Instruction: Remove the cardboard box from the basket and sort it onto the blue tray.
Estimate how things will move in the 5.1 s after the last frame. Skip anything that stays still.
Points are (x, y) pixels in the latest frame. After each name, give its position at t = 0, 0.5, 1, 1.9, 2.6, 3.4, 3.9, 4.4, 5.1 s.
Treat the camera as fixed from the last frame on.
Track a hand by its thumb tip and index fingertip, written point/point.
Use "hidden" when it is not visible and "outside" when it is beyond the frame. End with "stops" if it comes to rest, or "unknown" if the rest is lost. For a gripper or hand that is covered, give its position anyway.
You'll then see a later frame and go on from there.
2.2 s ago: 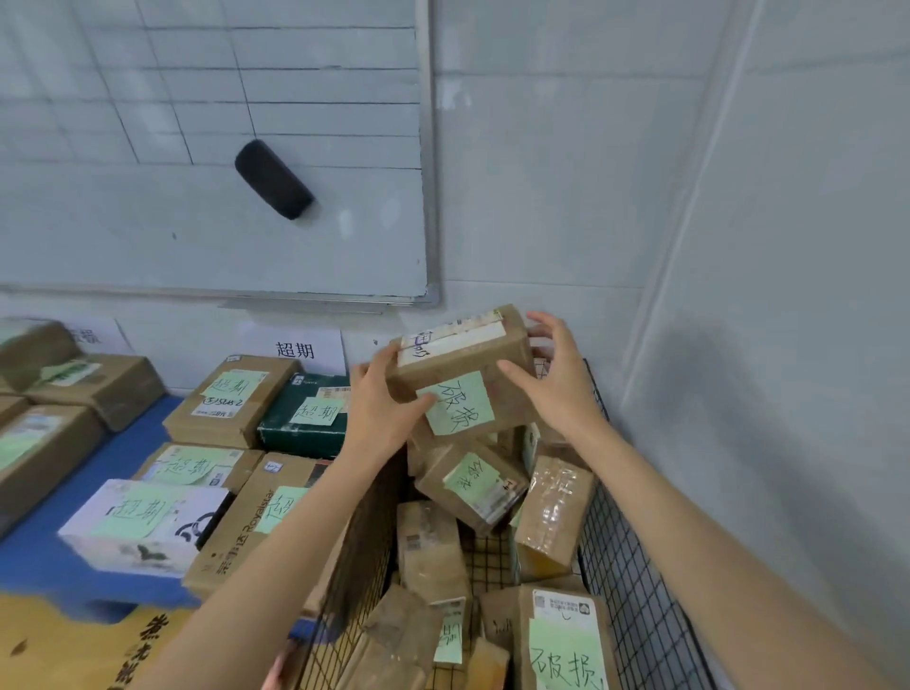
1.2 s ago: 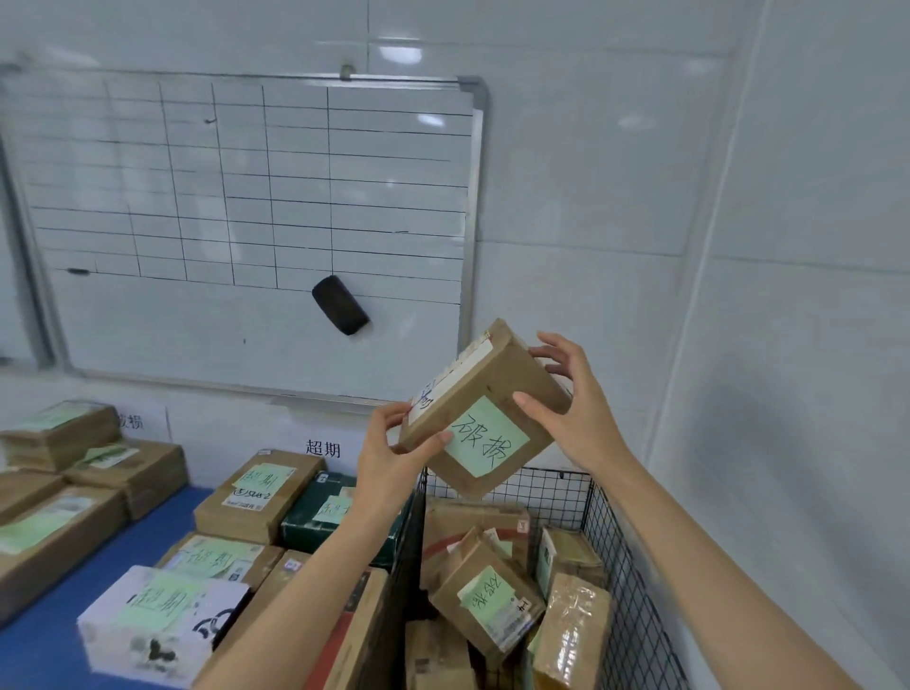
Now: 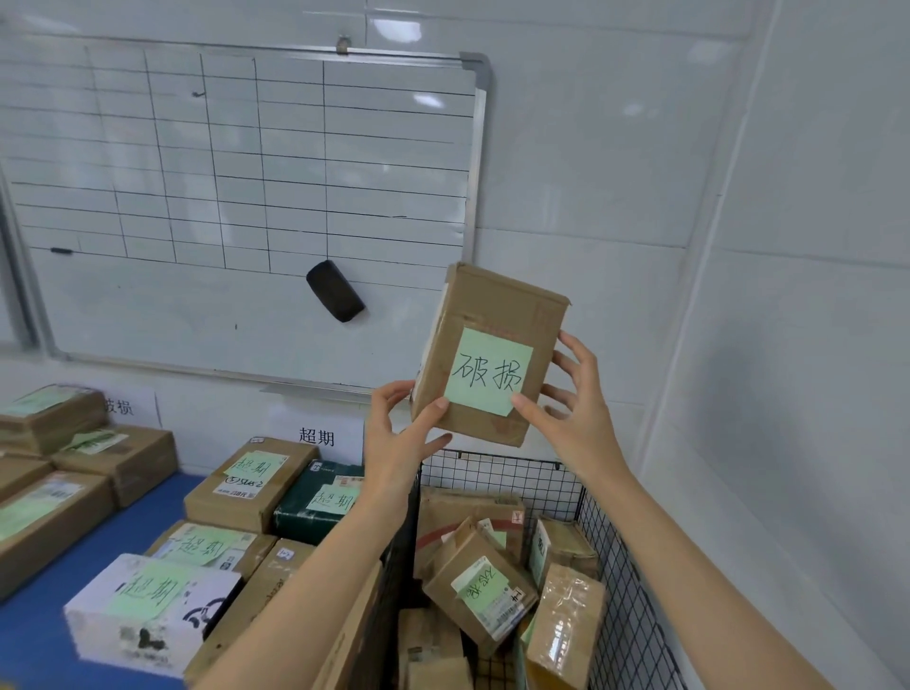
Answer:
wide cardboard box with green note and white side label: (491, 356) (405, 359) (139, 404) outside outside (78, 418) (95, 432) (103, 431) (94, 429)
left hand: (443, 400)/(418, 383) (370, 418)/(340, 395) (76, 506)/(24, 478) outside outside outside outside outside/(4, 419) (2, 445)/(19, 419)
right hand: (511, 394)/(557, 332) (424, 411)/(466, 325) (160, 480)/(212, 381) outside outside/(20, 390) (72, 417)/(108, 410) (89, 430)/(122, 426) (111, 418)/(134, 413) (62, 436)/(120, 413)

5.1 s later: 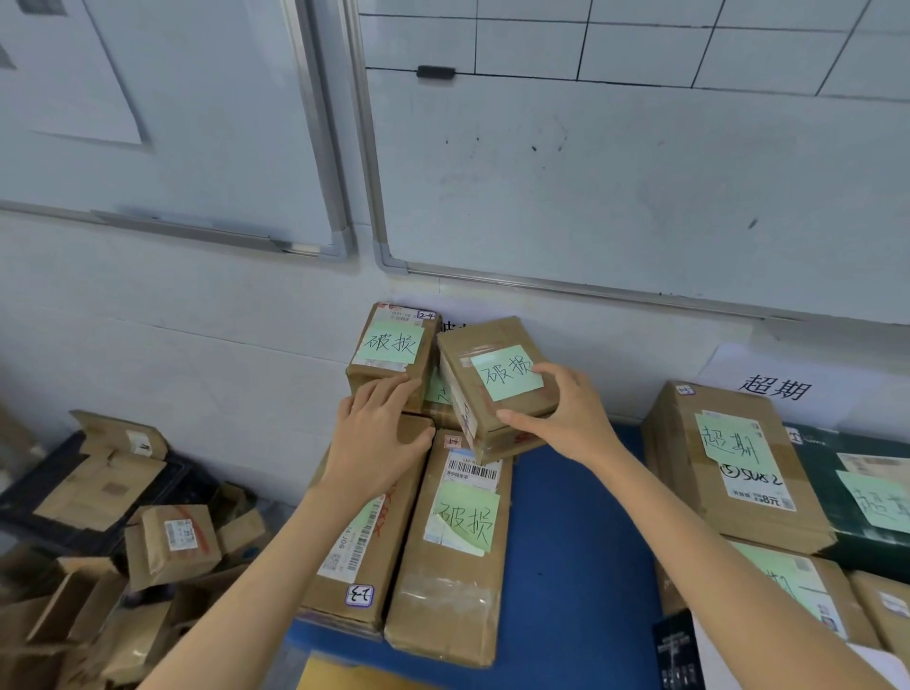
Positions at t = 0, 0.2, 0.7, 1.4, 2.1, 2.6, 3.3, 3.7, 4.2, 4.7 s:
wide cardboard box with green note and white side label: (499, 386) (505, 388) (493, 395) (485, 364) stops
left hand: (428, 424)/(416, 379) (430, 427)/(415, 382) (430, 430)/(414, 384) (415, 439)/(398, 393) (549, 403)/(531, 348) outside outside outside outside outside
right hand: (499, 412)/(532, 365) (517, 411)/(543, 363) (530, 431)/(532, 375) (518, 392)/(520, 356) (645, 412)/(649, 365) outside unknown

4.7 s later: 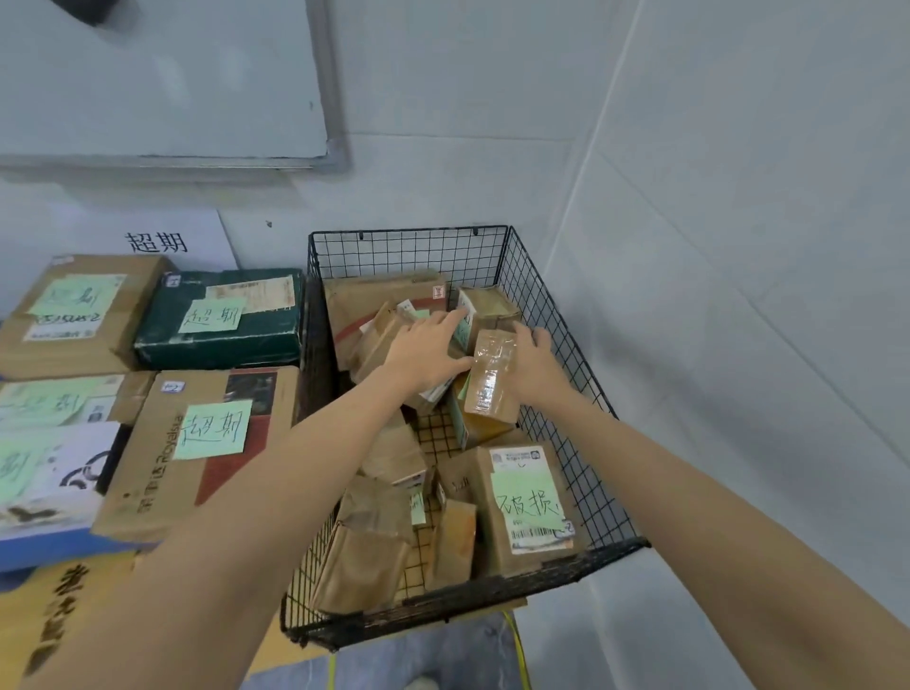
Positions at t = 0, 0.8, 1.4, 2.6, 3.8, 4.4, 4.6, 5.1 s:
small taped cardboard box with green note: (493, 376) (483, 380) (493, 279) (430, 128) outside hidden hidden outside
left hand: (476, 358)/(464, 306) (472, 375)/(475, 337) (453, 278)/(455, 227) (458, 200)/(356, 81) unknown
right hand: (492, 378)/(509, 326) (484, 372)/(492, 337) (488, 272)/(502, 224) (464, 208)/(498, 104) outside outside outside outside

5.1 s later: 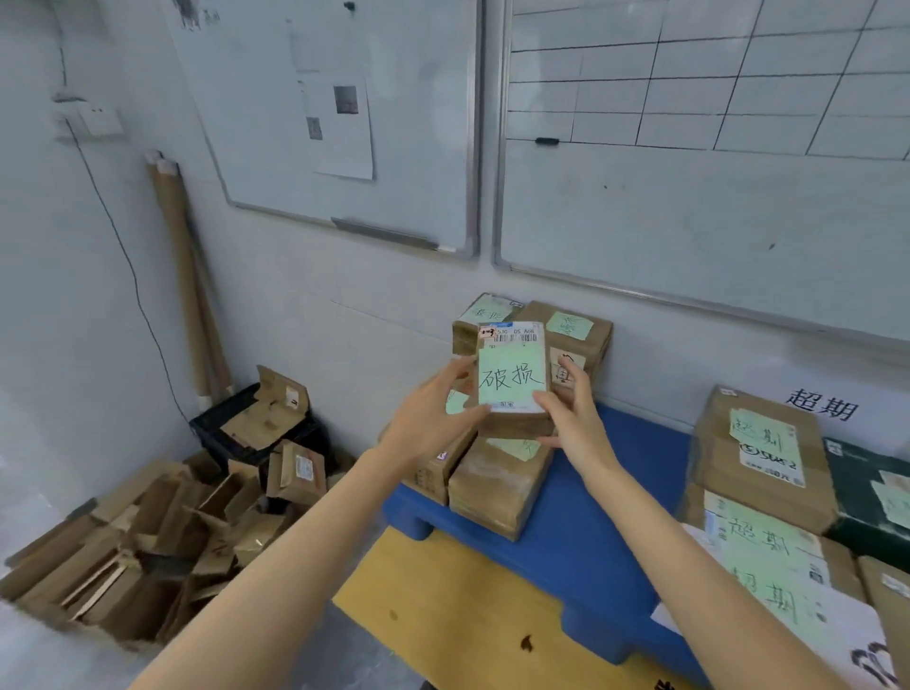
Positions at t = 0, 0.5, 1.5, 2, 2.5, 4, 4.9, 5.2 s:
small taped cardboard box with green note: (513, 376) (556, 408) (537, 408) (535, 400) (530, 377) stops
left hand: (492, 403)/(477, 358) (474, 398)/(480, 364) (469, 369)/(474, 336) (493, 351)/(498, 319) (625, 373)/(633, 330) unknown
right hand: (534, 389)/(557, 352) (561, 410)/(580, 400) (519, 416)/(535, 386) (530, 387)/(552, 367) (718, 409)/(744, 381) unknown

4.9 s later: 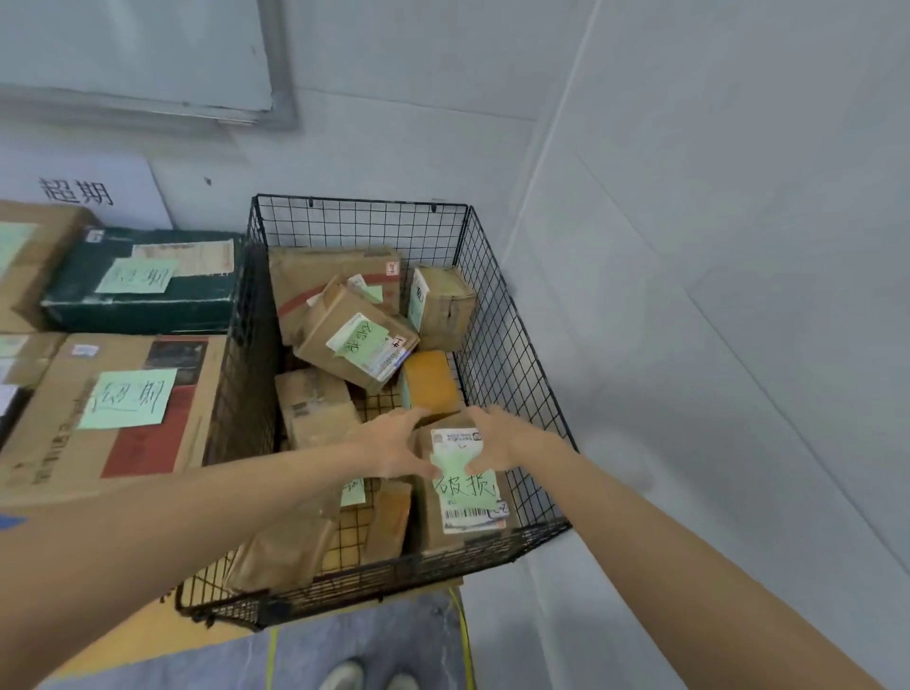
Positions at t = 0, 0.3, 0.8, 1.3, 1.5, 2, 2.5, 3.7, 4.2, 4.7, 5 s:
cardboard box with green note and QR code label: (466, 484) (466, 484) (437, 435) (434, 434) (429, 396) (412, 155) outside hidden hidden hidden hidden
left hand: (445, 475)/(430, 404) (445, 485)/(435, 423) (421, 438)/(406, 380) (416, 439)/(395, 398) (412, 394)/(392, 340) (380, 187)/(349, 73) (324, 55)/outside unknown
right hand: (471, 471)/(465, 416) (472, 470)/(457, 418) (445, 430)/(450, 379) (439, 429)/(452, 371) (437, 386)/(460, 322) (438, 193)/(483, 124) (399, 55)/outside unknown

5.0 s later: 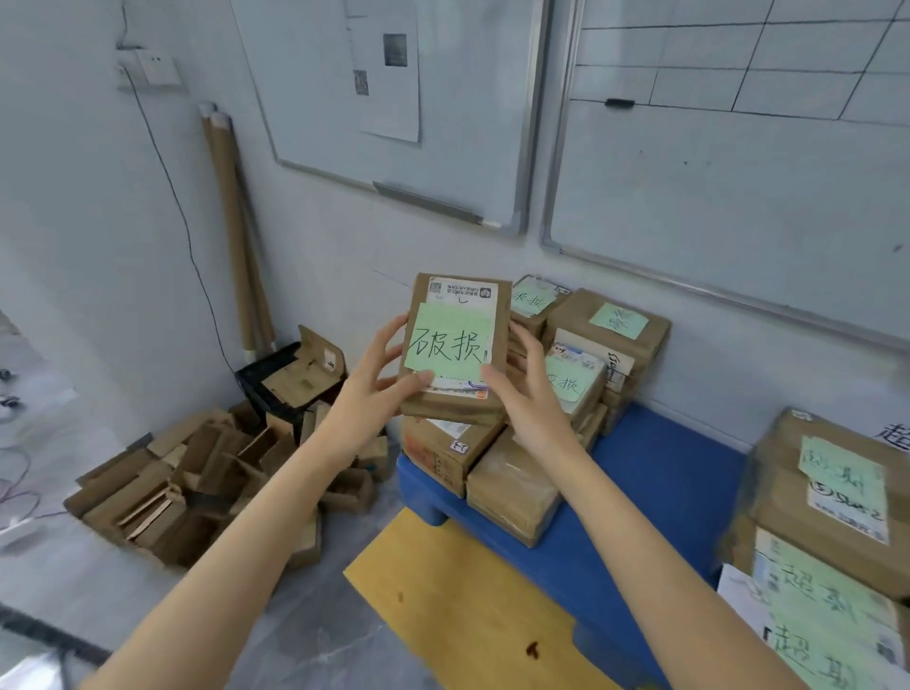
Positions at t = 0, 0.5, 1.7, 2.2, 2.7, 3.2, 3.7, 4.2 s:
cardboard box with green note and QR code label: (455, 346) (478, 409) (502, 446) (496, 443) (497, 445) (477, 449) stops
left hand: (429, 370)/(410, 312) (457, 431)/(454, 376) (457, 432)/(462, 387) (449, 432)/(456, 387) (444, 435)/(451, 389) (438, 437)/(446, 393) stops
right hand: (481, 365)/(505, 319) (503, 439)/(535, 407) (523, 472)/(570, 445) (504, 502)/(534, 446) (517, 504)/(551, 459) (478, 503)/(519, 453) (489, 503)/(524, 462) (488, 491)/(527, 454)

